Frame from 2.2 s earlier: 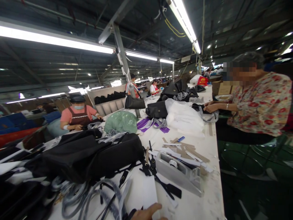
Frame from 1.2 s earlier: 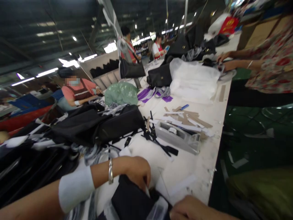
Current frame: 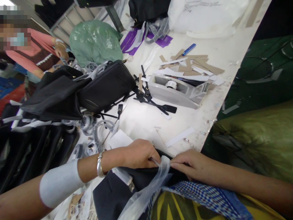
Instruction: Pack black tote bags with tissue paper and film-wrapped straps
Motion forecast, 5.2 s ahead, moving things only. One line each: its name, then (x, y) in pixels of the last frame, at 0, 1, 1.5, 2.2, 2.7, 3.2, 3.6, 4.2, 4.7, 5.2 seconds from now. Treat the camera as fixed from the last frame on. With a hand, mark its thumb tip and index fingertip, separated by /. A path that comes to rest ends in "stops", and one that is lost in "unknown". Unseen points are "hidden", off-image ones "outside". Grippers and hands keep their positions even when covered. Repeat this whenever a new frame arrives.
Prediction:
black tote bag with silver clasp: (129, 188) (129, 184) (131, 179) (130, 177) (124, 177) (124, 178) (126, 177) (127, 175) (132, 176) (134, 174)
white tissue paper sheet: (160, 163) (155, 152) (149, 145) (155, 147) (153, 149) (155, 150) (154, 149) (153, 152) (156, 155) (161, 154)
left hand: (156, 165)/(160, 169) (139, 151)/(145, 142) (135, 145)/(133, 142) (131, 134)/(134, 136) (126, 135)/(131, 138) (127, 133)/(131, 129) (125, 134)/(127, 127) (136, 137)/(138, 135) (135, 140)/(139, 132) (135, 138)/(139, 137)
right hand: (171, 165)/(183, 178) (180, 166)/(187, 173) (173, 162)/(170, 167) (142, 140)/(139, 132) (138, 144)/(145, 143) (146, 151)/(145, 150) (138, 146)/(140, 147) (146, 146)/(141, 141) (173, 167)/(173, 170) (184, 154)/(180, 157)

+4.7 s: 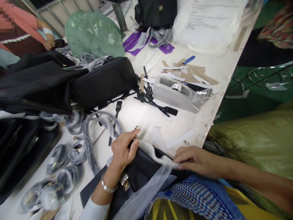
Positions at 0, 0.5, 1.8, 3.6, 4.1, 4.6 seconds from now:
black tote bag with silver clasp: (136, 180) (135, 179) (127, 176) (133, 149) stops
white tissue paper sheet: (158, 157) (162, 156) (170, 157) outside stops
black tote bag with gold hardware and film-wrapped straps: hidden hidden hidden outside outside (292, 88)
left hand: (138, 140)/(141, 132) (136, 138)/(140, 137) (163, 151)/(165, 146) unknown
right hand: (178, 169)/(175, 173) (185, 157)/(180, 160) (172, 161)/(167, 163) outside outside/(288, 37) outside

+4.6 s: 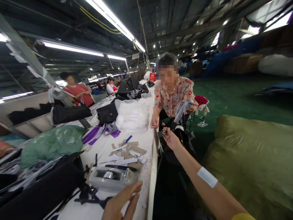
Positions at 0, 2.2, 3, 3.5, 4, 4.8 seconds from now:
black tote bag with gold hardware and film-wrapped straps: (175, 145) hidden hidden outside outside outside
small white paper strip: hidden hidden hidden (159, 218) (170, 213) outside

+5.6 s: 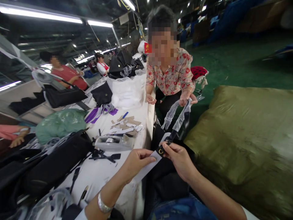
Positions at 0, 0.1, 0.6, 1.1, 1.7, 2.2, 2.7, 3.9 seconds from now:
black tote bag with gold hardware and film-wrapped straps: (169, 171) (166, 170) (163, 171) (169, 171) (170, 168) (167, 167) (168, 171) (168, 175)
small white paper strip: (147, 167) (146, 168) (147, 168) (154, 167) (159, 161) (160, 162) (169, 155) (158, 171)
left hand: (157, 160)/(159, 156) (156, 160)/(157, 157) (157, 158)/(157, 156) (164, 156)/(164, 156) (171, 149)/(168, 152) (171, 148)/(170, 150) (166, 155)/(169, 156) (164, 159)/(166, 164)
right hand: (164, 145)/(161, 146) (162, 145)/(159, 145) (157, 153)/(155, 151) (168, 149)/(160, 151) (177, 157)/(170, 149) (169, 151)/(173, 149) (170, 151)/(174, 151) (128, 138)/(127, 138)

